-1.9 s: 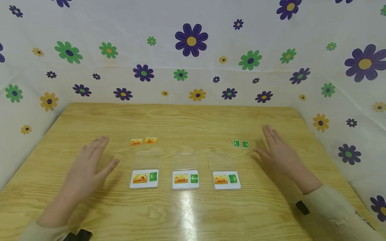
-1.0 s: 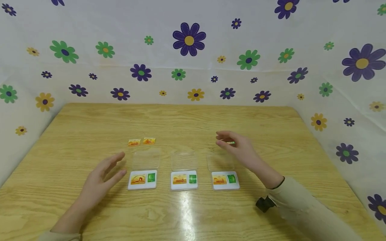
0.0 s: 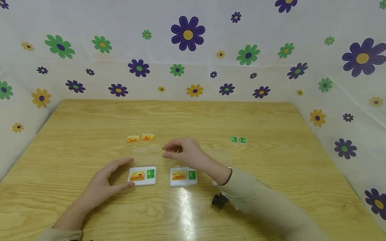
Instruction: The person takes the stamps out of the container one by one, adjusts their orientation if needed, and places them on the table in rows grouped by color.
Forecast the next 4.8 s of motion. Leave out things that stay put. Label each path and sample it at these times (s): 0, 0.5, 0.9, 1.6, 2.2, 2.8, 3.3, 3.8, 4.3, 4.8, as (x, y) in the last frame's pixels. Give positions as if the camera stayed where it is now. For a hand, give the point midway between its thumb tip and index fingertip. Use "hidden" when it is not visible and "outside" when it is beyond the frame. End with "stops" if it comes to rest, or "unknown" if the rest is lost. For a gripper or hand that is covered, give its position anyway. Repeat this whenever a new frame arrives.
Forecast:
yellow-orange stamp: (137, 176) (137, 176) (137, 176) (137, 176) (140, 169) (152, 148) (158, 138) stops
right hand: (165, 152) (148, 166) (143, 171) (141, 175) (145, 167) (156, 148) (162, 138) (164, 136) stops

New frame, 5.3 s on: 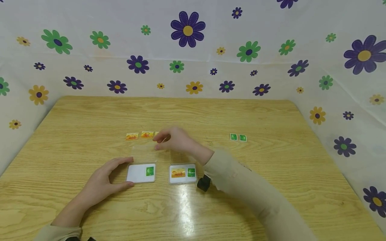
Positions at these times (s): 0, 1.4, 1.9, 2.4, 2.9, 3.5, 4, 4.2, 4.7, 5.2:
green stamp: (150, 171) (150, 170) (150, 170) (156, 163) (175, 151) (205, 139) (228, 136) (234, 136) (249, 136) (251, 140)
right hand: (157, 144) (151, 170) (151, 169) (157, 164) (176, 151) (205, 140) (228, 136) (235, 135) (248, 136) (251, 138)

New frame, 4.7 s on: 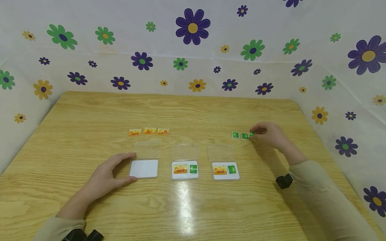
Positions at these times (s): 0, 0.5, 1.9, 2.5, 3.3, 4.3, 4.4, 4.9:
left hand: (139, 165) (139, 165) (139, 165) (140, 161) (177, 162) (180, 165) stops
right hand: (251, 134) (253, 137) (254, 135) (241, 136) (207, 147) (184, 165) stops

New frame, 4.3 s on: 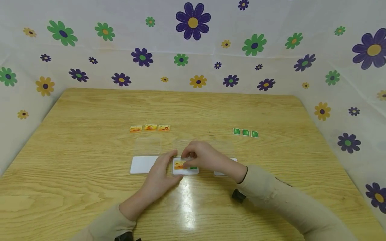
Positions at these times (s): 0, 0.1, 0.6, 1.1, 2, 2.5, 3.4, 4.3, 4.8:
yellow-orange stamp: (180, 165) (180, 165) (180, 165) (182, 161) (182, 129) (176, 127) stops
right hand: (184, 162) (183, 162) (182, 164) (185, 159) (185, 129) (179, 127) (177, 128) (178, 128) (184, 135)

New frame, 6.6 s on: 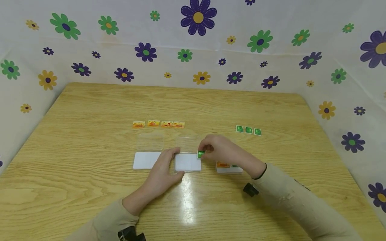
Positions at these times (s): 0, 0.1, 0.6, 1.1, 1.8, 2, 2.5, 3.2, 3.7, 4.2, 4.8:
green stamp: (201, 154) (204, 151) (224, 131) (230, 128) stops
left hand: (183, 159) (183, 159) (183, 159) (183, 159) (183, 159) (183, 159) (183, 159) (183, 159) (186, 158) (208, 159) (222, 160)
right hand: (202, 155) (204, 150) (224, 131) (230, 127) (231, 127) (231, 126) (234, 124) (233, 133) (233, 137) (231, 142) (227, 153)

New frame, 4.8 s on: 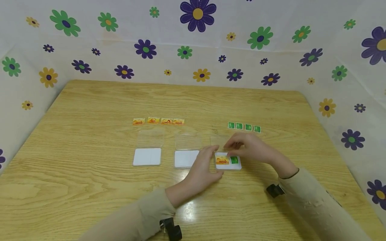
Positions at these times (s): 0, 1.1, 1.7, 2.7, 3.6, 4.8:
yellow-orange stamp: (222, 160) (222, 160) (229, 143) (193, 122) stops
right hand: (227, 151) (224, 160) (231, 144) (195, 122) (195, 121) (233, 163)

